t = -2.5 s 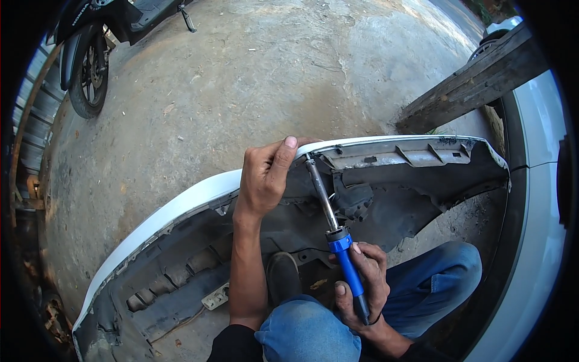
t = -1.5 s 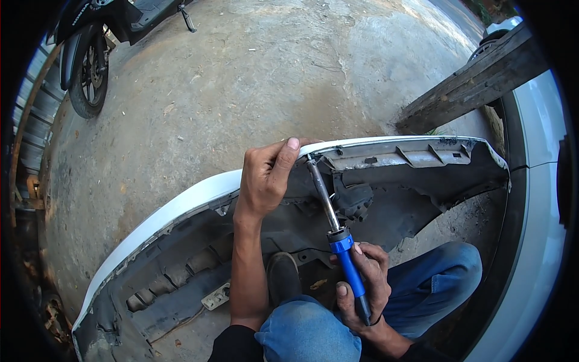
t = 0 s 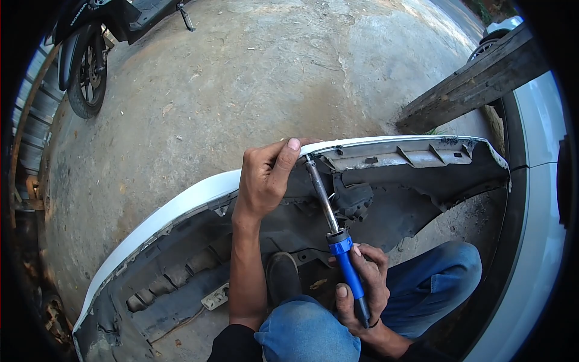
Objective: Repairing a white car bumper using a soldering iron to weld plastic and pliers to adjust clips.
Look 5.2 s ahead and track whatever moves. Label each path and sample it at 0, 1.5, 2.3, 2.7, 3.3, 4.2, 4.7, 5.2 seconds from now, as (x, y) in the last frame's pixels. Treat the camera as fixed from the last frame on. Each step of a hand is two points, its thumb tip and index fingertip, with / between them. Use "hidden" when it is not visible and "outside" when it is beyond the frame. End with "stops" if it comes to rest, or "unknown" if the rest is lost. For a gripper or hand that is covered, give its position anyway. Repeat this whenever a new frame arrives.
blue-handled soldering iron: (337, 237) (340, 238) (343, 238) (345, 236) (427, 244) (472, 207) (435, 258) (413, 263)
left hand: (292, 141)/(304, 147) (293, 141)/(305, 147) (293, 141)/(305, 147) (292, 141)/(304, 147) (291, 141)/(305, 144) (208, 132)/(228, 139) (195, 220)/(212, 226) (209, 301)/(208, 295)
right hand: (330, 286)/(347, 251) (333, 286)/(349, 251) (335, 287)/(352, 250) (334, 287)/(352, 249) (444, 304)/(437, 249) (496, 220)/(474, 206) (433, 273)/(430, 269) (411, 273)/(396, 268)

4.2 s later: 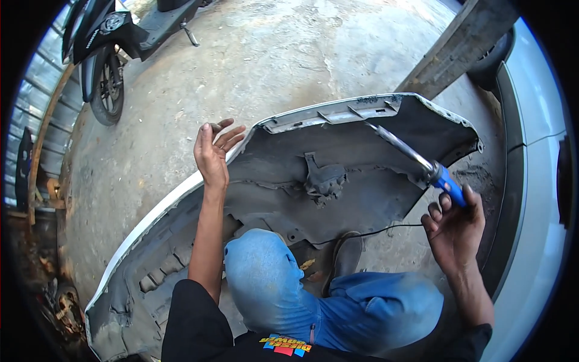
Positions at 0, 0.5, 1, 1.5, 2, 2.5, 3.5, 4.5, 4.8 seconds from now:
blue-handled soldering iron: (435, 173) (433, 243) (413, 248) stops
pliers with teal and black handles: hidden hidden hidden (360, 286) hidden hidden (364, 234) (350, 236) (367, 217)
left hand: (203, 125)/(218, 130) (193, 190)/(207, 197) (213, 278)/(213, 273) (234, 266)/(236, 256) (238, 263)/(242, 258) (275, 306)/(281, 305) (254, 293)/(260, 303) (313, 284)/(318, 279) (306, 206)/(309, 209)
right hand: (469, 187)/(441, 174) (432, 261)/(429, 256) (411, 262)/(396, 257) (370, 264)/(376, 258) (364, 250)/(366, 248) (377, 240)/(378, 236) (364, 242)/(363, 235) (345, 244)/(347, 234) (358, 226)/(353, 208)

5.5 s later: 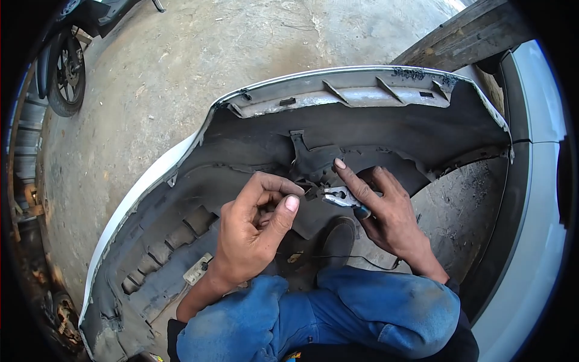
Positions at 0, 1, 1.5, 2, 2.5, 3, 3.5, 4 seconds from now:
pliers with teal and black handles: (351, 201) (339, 206) (337, 192) (345, 189) (358, 185) (365, 186) (374, 182) (355, 188)
small wire clip: (305, 195) (310, 201) (313, 180) (312, 182) (319, 184) (324, 183) (336, 178) (323, 175)
left hand: (295, 200)/(294, 190) (300, 210)/(306, 201) (312, 197)/(305, 184) (304, 193)/(304, 183) (308, 192)/(311, 187) (314, 192)/(319, 183) (319, 182)/(326, 178) (315, 179)/(316, 173)
right hand: (362, 208)/(334, 164) (357, 212)/(318, 176) (344, 210)/(331, 156) (357, 197)/(332, 154) (371, 183)/(334, 156) (376, 187)/(345, 152) (382, 185)/(355, 143) (363, 213)/(341, 147)

